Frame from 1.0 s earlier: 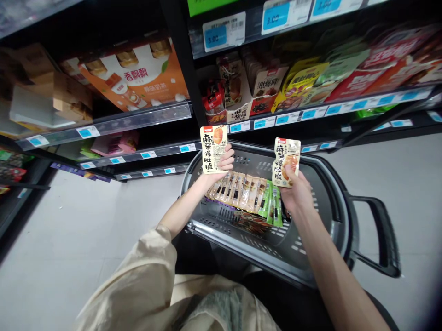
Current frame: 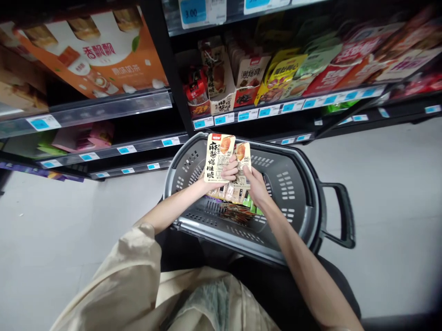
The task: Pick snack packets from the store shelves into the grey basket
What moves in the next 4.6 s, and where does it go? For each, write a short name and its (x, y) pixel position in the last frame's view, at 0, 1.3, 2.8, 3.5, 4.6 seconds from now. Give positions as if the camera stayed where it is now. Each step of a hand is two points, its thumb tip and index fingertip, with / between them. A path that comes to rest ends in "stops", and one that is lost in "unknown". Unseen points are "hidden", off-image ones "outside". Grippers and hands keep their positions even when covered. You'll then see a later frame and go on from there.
cream snack packet: (220, 157) (217, 157) (236, 159) (241, 161) (234, 156)
cream snack packet: (242, 164) (251, 158) (278, 159) (249, 160) (238, 160)
left hand: (229, 158)/(227, 159) (231, 160)/(226, 160) (232, 155)/(229, 152) (242, 157)/(242, 157) (243, 170)/(240, 161)
right hand: (244, 165)/(236, 163) (258, 159)/(247, 160) (306, 149)/(268, 144) (252, 162)/(260, 154) (243, 170)/(238, 164)

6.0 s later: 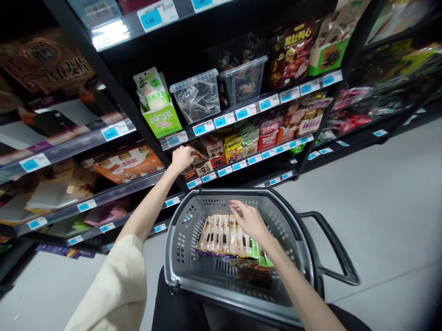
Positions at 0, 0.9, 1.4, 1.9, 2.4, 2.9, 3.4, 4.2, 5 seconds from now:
right hand: (233, 209)/(228, 204) (231, 210)/(227, 211) (232, 212)/(229, 215) (233, 213)/(231, 216) (234, 213)/(232, 217) (234, 213)/(232, 218) (235, 213)/(233, 217) (251, 252)/(244, 251) (235, 285)/(234, 288)

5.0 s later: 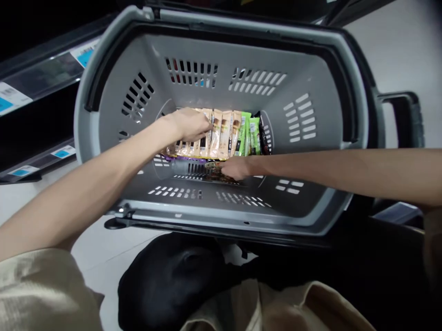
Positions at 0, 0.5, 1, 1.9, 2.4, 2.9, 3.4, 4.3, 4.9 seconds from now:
cream snack packet: hidden hidden (208, 133) (210, 80) (211, 79) (209, 77) (207, 78) (207, 78) (151, 80)
cream snack packet: hidden hidden (224, 135) (247, 83) (249, 73) stops
left hand: (204, 136)/(206, 134) (205, 137)/(207, 136) (225, 94)/(221, 124) (231, 102)/(219, 88) (228, 100)/(218, 89) (208, 62)/(212, 81) (204, 58)/(211, 75) (200, 60)/(209, 77) (163, 41)/(180, 44)
right hand: (235, 175)/(232, 177) (232, 171)/(230, 175) (234, 113)/(233, 113) (249, 64)/(261, 51) (257, 54)/(264, 46) (256, 54)/(262, 45) (256, 56)/(263, 47) (255, 59)/(265, 47) (252, 60)/(258, 52)

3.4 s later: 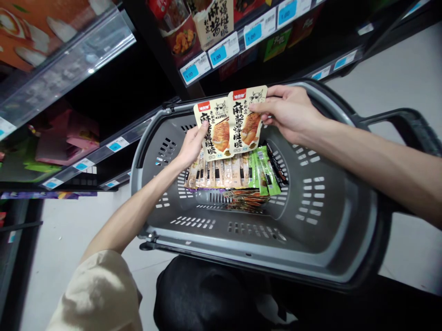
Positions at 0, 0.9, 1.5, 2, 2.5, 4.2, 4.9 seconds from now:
cream snack packet: (213, 129) (213, 128) (178, 136) (177, 138) (177, 138) hidden (215, 141)
cream snack packet: (246, 120) (246, 121) (244, 122) (242, 123) (239, 125) (288, 112) (231, 140)
left hand: (207, 121)/(218, 125) (206, 121)/(217, 126) (185, 115)/(194, 115) (187, 115)/(195, 120) (187, 116)/(196, 119) unknown
right hand: (247, 108)/(253, 101) (246, 112)/(252, 103) (244, 112)/(246, 108) (242, 115)/(243, 110) (241, 115)/(247, 113) (258, 80)/(241, 100) (234, 123)/(245, 120)

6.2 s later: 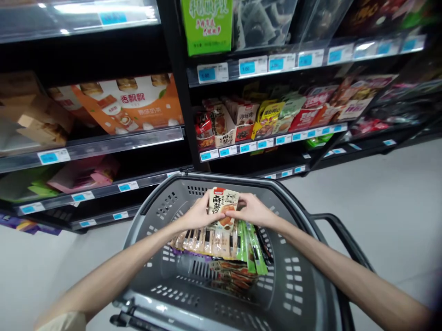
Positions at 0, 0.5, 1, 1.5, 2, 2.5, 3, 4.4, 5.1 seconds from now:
cream snack packet: (222, 208) (219, 211) (225, 210) (234, 211) (235, 111) (223, 120) hidden hidden hidden
cream snack packet: (224, 208) (222, 211) (227, 209) (236, 210) (236, 110) (224, 120) hidden hidden hidden
left hand: (226, 216)/(222, 196) (223, 221)/(222, 209) (225, 219)/(227, 202) (224, 221)/(232, 194) (231, 236)/(250, 226) (240, 257)/(258, 249) (234, 250)/(253, 242) (225, 237)/(233, 233) (212, 229)/(211, 229)
right hand: (225, 214)/(226, 206) (221, 214)/(221, 211) (225, 218)/(226, 210) (224, 220)/(223, 214) (232, 117)/(236, 107) (215, 120)/(216, 108) (221, 131)/(220, 128) (223, 128)/(219, 127) (241, 205)/(238, 204)

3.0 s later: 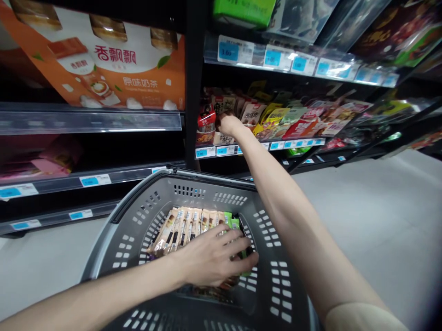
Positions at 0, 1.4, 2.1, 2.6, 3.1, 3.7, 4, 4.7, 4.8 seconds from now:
left hand: (233, 264)/(255, 256) (218, 246)/(227, 241) (201, 234)/(199, 233) (191, 271)/(196, 272) (191, 285)/(204, 275) (196, 290)/(203, 277) (189, 291)/(201, 273) (202, 269)/(204, 276) (211, 261)/(213, 261)
right hand: (219, 127)/(217, 122) (223, 123)/(218, 121) (235, 210)/(230, 207) (228, 214)/(227, 206) (235, 219)/(231, 210) (235, 222)/(231, 212) (235, 223)/(232, 213) (234, 225)/(231, 215) (230, 228)/(230, 218)

